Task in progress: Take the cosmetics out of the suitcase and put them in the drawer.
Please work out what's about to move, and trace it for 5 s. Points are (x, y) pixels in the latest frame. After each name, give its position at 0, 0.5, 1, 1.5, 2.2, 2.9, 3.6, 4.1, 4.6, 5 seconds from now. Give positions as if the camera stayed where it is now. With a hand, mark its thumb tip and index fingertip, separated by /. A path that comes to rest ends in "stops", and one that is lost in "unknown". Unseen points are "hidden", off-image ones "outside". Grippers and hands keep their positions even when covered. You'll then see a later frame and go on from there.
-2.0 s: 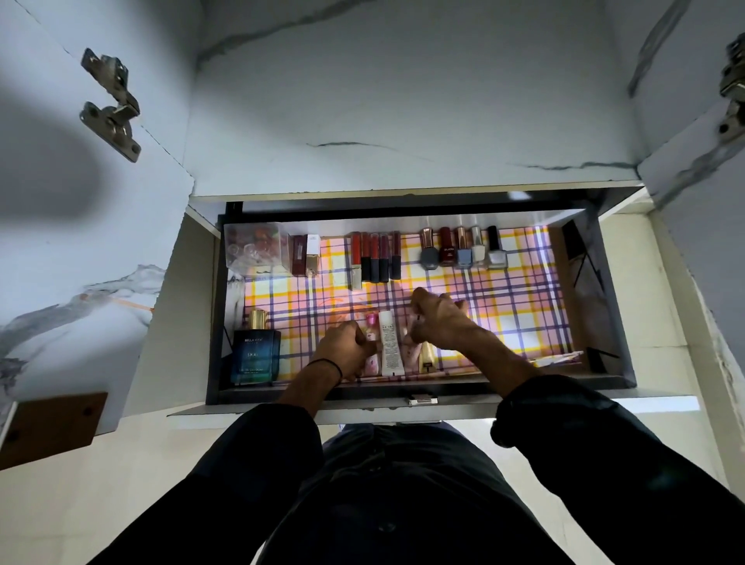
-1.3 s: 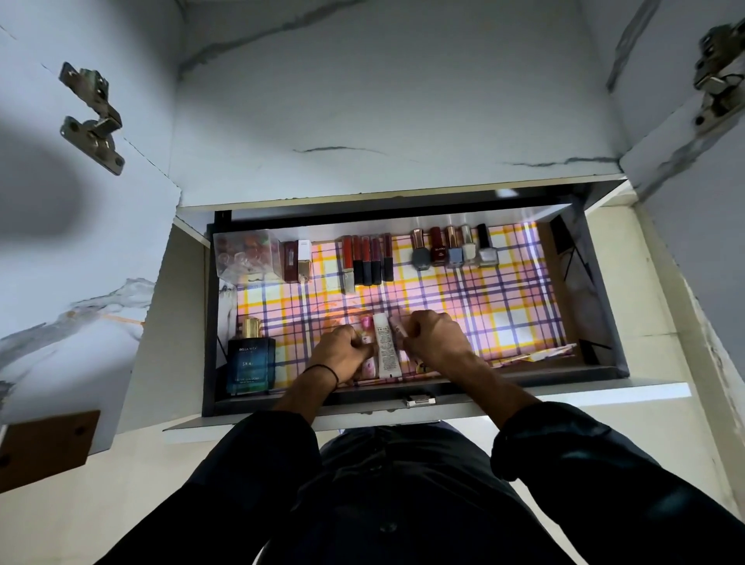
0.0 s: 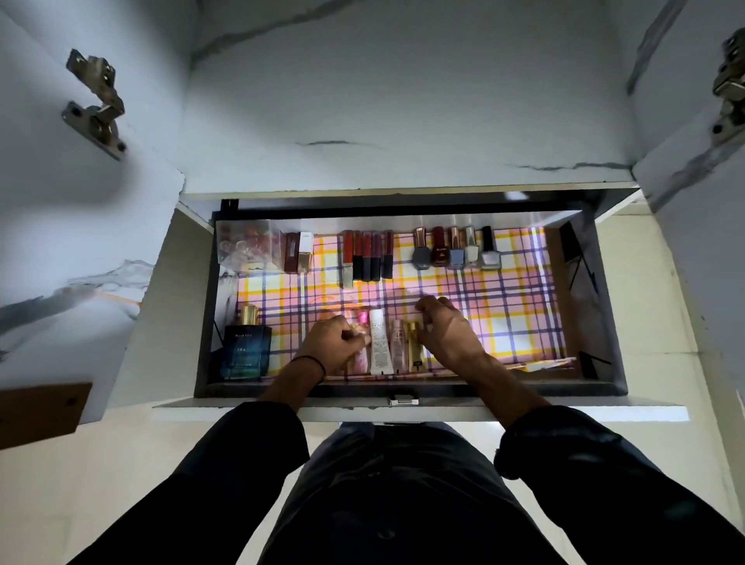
left hand: (367, 336)/(354, 341) (313, 331)/(315, 341) outside outside outside outside outside outside outside outside
right hand: (415, 329)/(415, 309) (358, 312)/(360, 299) outside outside outside outside outside outside outside outside

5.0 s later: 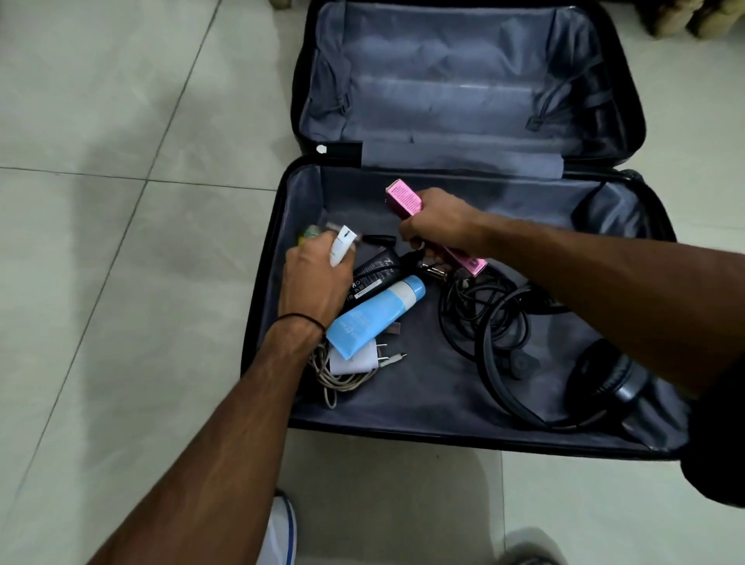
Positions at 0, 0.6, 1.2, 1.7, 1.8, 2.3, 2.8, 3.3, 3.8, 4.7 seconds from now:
pink carton box: (436, 227) (474, 237) (477, 242) (458, 248) (463, 246) (485, 237) (492, 228) (461, 215) (343, 228) hidden
light blue tube: (375, 317) (395, 307) (376, 295) (319, 243) (319, 246) (329, 242) (344, 213) (333, 216) (313, 274) outside
small white tube: (340, 249) (393, 275) (373, 275) (314, 235) (315, 237) (311, 232) (347, 201) (323, 229) (296, 260) hidden
yellow bottle: (307, 239) (307, 239) (307, 239) (333, 247) (338, 249) (364, 257) stops
left hand: (352, 242)/(343, 258) (423, 288)/(387, 291) (403, 299)/(376, 293) (331, 250)/(304, 236) (330, 252)/(305, 240) (354, 246)/(350, 243) (365, 223)/(340, 198) (356, 218)/(333, 203) (334, 260)/(322, 264) unknown
right hand: (403, 234)/(407, 224) (439, 246)/(443, 234) (445, 253)/(447, 249) (424, 257)/(427, 246) (432, 257)/(433, 246) (451, 246)/(456, 231) (460, 233)/(461, 225) (434, 216)/(431, 203) (329, 236)/(323, 211) unknown

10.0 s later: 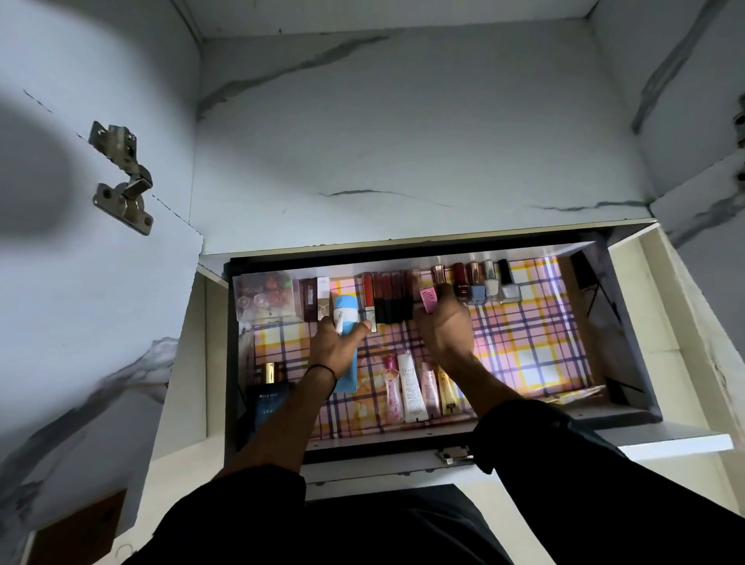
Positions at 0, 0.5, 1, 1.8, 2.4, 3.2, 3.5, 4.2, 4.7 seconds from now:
pink carton box: (436, 328) (457, 374) (467, 368) (380, 365) (507, 367) (537, 363) (528, 356) (351, 392) (326, 393)
light blue tube: (346, 343) (350, 359) (354, 372) (357, 380) (357, 380) (357, 380) (357, 380) (321, 388) (305, 387)
small white tube: (339, 323) (338, 333) (340, 345) (312, 388) (416, 356) (467, 366) (476, 368) stops
left hand: (365, 322)/(348, 325) (352, 325)/(344, 339) (351, 343)/(339, 351) (317, 360)/(324, 367) (424, 340)/(420, 331) (470, 371)/(464, 381) (415, 347)/(406, 343) (327, 387)/(298, 350) (318, 383)/(301, 332)
right hand: (419, 303)/(426, 297) (431, 333)/(452, 324) (444, 336)/(467, 312) (361, 330)/(383, 307) (482, 332)/(509, 318) (508, 329)/(532, 319) (494, 317)/(520, 305) (357, 343)/(364, 338) (326, 382)/(335, 320)

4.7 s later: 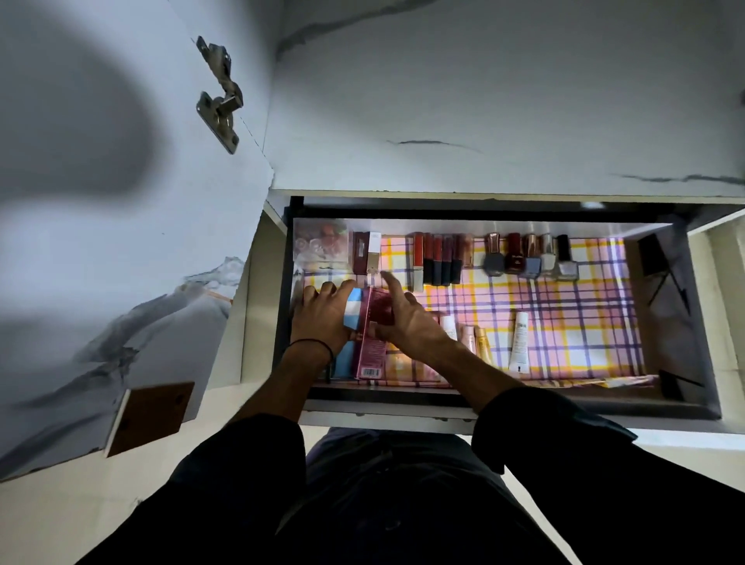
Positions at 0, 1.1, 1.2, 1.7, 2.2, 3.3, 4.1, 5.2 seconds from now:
left hand: (361, 331)/(350, 282) (353, 331)/(352, 285) (353, 330)/(353, 286) (351, 320)/(346, 278) (316, 399)/(314, 373) outside outside outside
right hand: (370, 330)/(384, 273) (368, 325)/(383, 283) (371, 331)/(381, 289) (377, 338)/(401, 290) (338, 385)/(331, 359) outside outside outside

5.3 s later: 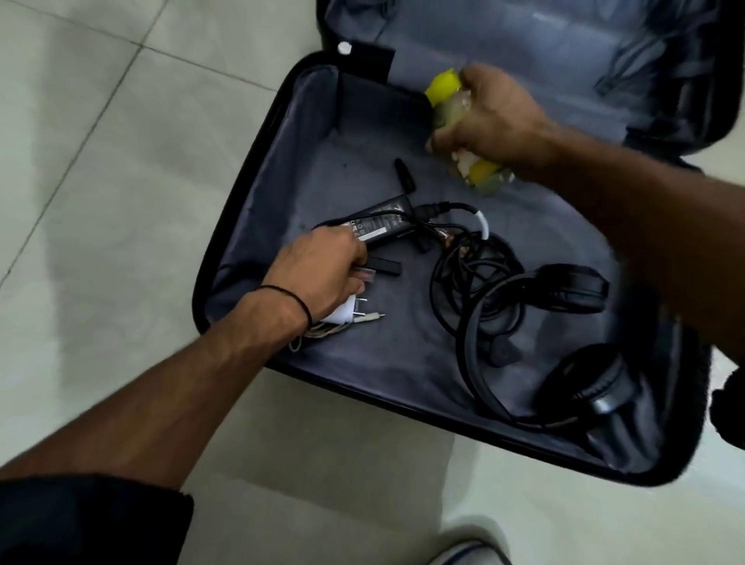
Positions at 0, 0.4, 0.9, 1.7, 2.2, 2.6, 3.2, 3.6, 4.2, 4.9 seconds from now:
yellow bottle: (466, 128) (477, 181) (448, 222) (579, 221) (458, 186) (476, 199) (457, 192) (446, 196) (503, 195) (511, 199)
lip gloss with gold cap: (359, 275) (346, 251) (330, 218) (345, 200) (353, 190) (360, 222) (346, 211) (338, 204) (365, 203) (414, 201)
black rectangular lipstick: (380, 266) (380, 266) (380, 266) (379, 287) (376, 236) (371, 203) (353, 217) (343, 225) (376, 202) hidden
small rounded black cosmetic tube: (404, 176) (404, 176) (404, 176) (404, 176) (404, 176) (404, 176) (404, 172) (356, 169) (378, 185) hidden
rose gold lipstick: (445, 238) (445, 238) (445, 238) (445, 238) (455, 213) (446, 207) (432, 197) (423, 205) (475, 191) (482, 192)
black laptop adapter with cable: (377, 224) (377, 224) (377, 224) (485, 254) (460, 258) stops
black headphones: (541, 346) (541, 346) (541, 346) (559, 342) (550, 338) stops
left hand: (364, 280)/(359, 264) (369, 275)/(370, 264) (322, 180)/(310, 184) (411, 256)/(395, 247) (378, 198)/(359, 218) (374, 166)/(385, 177) (404, 182)/(392, 167) (366, 188)/(364, 193) (379, 126)/(383, 178) (436, 223)/(418, 222)
right hand: (429, 148)/(448, 105) (452, 203)/(442, 156) (422, 241)/(418, 215) (545, 235)/(555, 240) (452, 193)/(449, 172) (464, 224)/(460, 188) (427, 199)/(437, 193) (409, 192)/(422, 190) (459, 187)/(477, 188) (466, 190)/(487, 194)

